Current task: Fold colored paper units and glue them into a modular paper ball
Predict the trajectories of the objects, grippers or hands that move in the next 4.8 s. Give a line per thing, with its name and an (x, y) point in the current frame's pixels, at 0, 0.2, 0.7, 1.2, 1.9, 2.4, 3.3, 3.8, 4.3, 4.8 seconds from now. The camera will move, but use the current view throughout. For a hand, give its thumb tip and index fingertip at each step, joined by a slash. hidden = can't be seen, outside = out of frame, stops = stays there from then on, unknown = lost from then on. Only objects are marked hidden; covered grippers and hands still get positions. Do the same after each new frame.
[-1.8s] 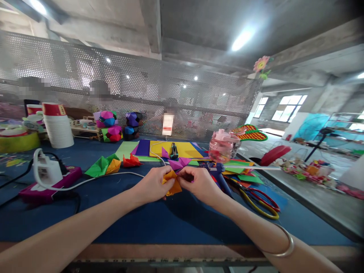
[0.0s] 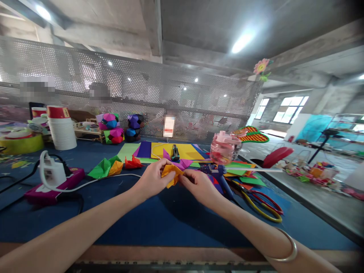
orange folded paper unit: (172, 175) (175, 180) (173, 186) (174, 188) (176, 188) (176, 189) (171, 178) (169, 176) (167, 174) (165, 176)
dark blue hot glue gun: (217, 171) (217, 171) (217, 171) (217, 171) (217, 171) (217, 171) (217, 171) (216, 167) (196, 164) (182, 172)
left hand: (175, 172)/(175, 171) (177, 177)/(178, 175) (172, 183)/(178, 180) (175, 183)/(178, 179) (182, 182)/(182, 182) (177, 182)/(185, 182) (174, 173)/(176, 173) (171, 171)/(174, 172) (167, 171)/(171, 172) (164, 172)/(169, 174)
right hand: (179, 176)/(181, 185) (182, 174)/(182, 180) (179, 176)/(177, 178) (179, 179)/(177, 180) (182, 177)/(180, 181) (181, 177)/(180, 180) (224, 181)/(225, 182) (214, 173)/(221, 183) (194, 170)/(193, 171) (186, 177)/(181, 170)

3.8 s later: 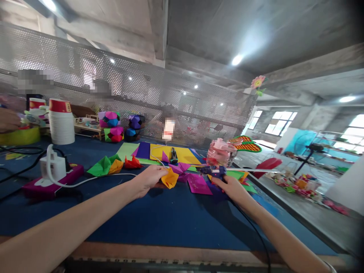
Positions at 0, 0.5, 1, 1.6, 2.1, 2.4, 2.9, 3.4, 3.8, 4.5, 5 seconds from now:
dark blue hot glue gun: (215, 172) (201, 167) (188, 175) (189, 178) (191, 178) (191, 178) (191, 180) (191, 181) (191, 180) (218, 169) (213, 178)
right hand: (211, 178)/(217, 187) (194, 173)/(192, 175) (186, 180)/(182, 173) (187, 183)/(186, 181) (188, 184)/(189, 183) (189, 184)/(190, 183) (187, 186)/(188, 185) (187, 185)/(190, 186) (188, 185)/(189, 186) (211, 172)/(211, 181) (219, 192)/(224, 198)

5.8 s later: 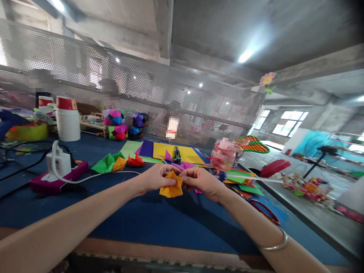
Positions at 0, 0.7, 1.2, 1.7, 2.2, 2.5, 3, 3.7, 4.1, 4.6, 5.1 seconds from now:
orange folded paper unit: (172, 185) (171, 188) (172, 189) (171, 188) (172, 185) (177, 182) (176, 179) (174, 174) (178, 182) stops
left hand: (180, 185)/(183, 175) (176, 187)/(184, 177) (175, 187)/(184, 180) (173, 188)/(182, 180) (175, 180)/(181, 171) (174, 180)/(180, 182) (173, 182)/(175, 185) (171, 172)/(174, 167) (178, 177)/(186, 172) (174, 175)/(181, 176) (174, 178)/(180, 181)
right hand: (180, 179)/(178, 181) (178, 186)/(179, 184) (181, 185)/(177, 185) (180, 183)/(175, 183) (180, 182)/(179, 183) (183, 183)/(183, 184) (184, 184)/(184, 187) (180, 177)/(180, 182) (185, 176)/(181, 174) (182, 180)/(180, 171) (184, 178)/(181, 178)

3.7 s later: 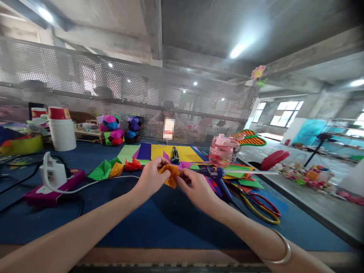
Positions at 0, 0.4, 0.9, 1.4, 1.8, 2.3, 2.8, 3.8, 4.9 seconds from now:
orange folded paper unit: (171, 175) (175, 183) (174, 182) (174, 185) (176, 186) (172, 180) stops
dark blue hot glue gun: (216, 174) (216, 174) (216, 174) (216, 174) (216, 174) (216, 174) (215, 173) (198, 179) (195, 181)
left hand: (167, 173)/(170, 167) (175, 178)/(182, 171) (171, 176)/(178, 176) (171, 179)/(177, 181) (175, 179)/(178, 183) (173, 176)/(176, 178) (172, 175)/(174, 178) (166, 173)/(167, 179) (167, 174)/(165, 180)
right hand: (177, 177)/(177, 182) (182, 176)/(178, 174) (179, 180)/(176, 171) (181, 178)/(178, 178) (182, 172)/(181, 178) (224, 185)/(225, 189) (209, 180)/(218, 189) (194, 184)/(195, 176) (192, 186)/(193, 182)

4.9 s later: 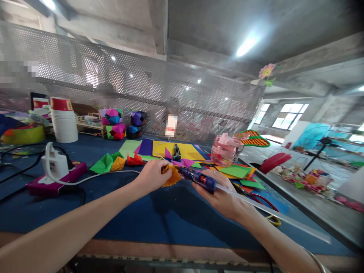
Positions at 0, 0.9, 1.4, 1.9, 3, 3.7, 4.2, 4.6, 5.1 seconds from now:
orange folded paper unit: (172, 176) (171, 170) (171, 172) (176, 177) (180, 185) (181, 185) (179, 182) (177, 177) (176, 169)
dark blue hot glue gun: (199, 179) (214, 175) (218, 174) (222, 174) stops
left hand: (170, 171)/(168, 177) (169, 166)/(163, 172) (170, 167)/(167, 173) (175, 170)/(177, 174) (176, 178)/(180, 182) (173, 181)/(179, 182) (174, 176)/(176, 177) (173, 171)/(174, 171) (174, 164)/(173, 163)
right hand: (195, 184)/(196, 180) (208, 178)/(207, 175) (214, 180)/(221, 190) (206, 177)/(203, 184) (180, 177)/(180, 179) (182, 177)/(180, 180) (183, 172)/(177, 171) (178, 176)/(176, 174) (176, 177)/(172, 185)

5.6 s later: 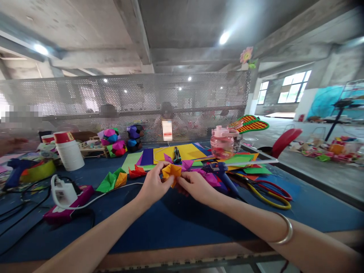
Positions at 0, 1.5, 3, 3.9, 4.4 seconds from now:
orange folded paper unit: (172, 174) hidden (144, 166) stops
left hand: (174, 176)/(174, 167) (158, 165)/(162, 162) (178, 182)/(176, 179) (179, 184)/(177, 178) (180, 188)/(174, 186)

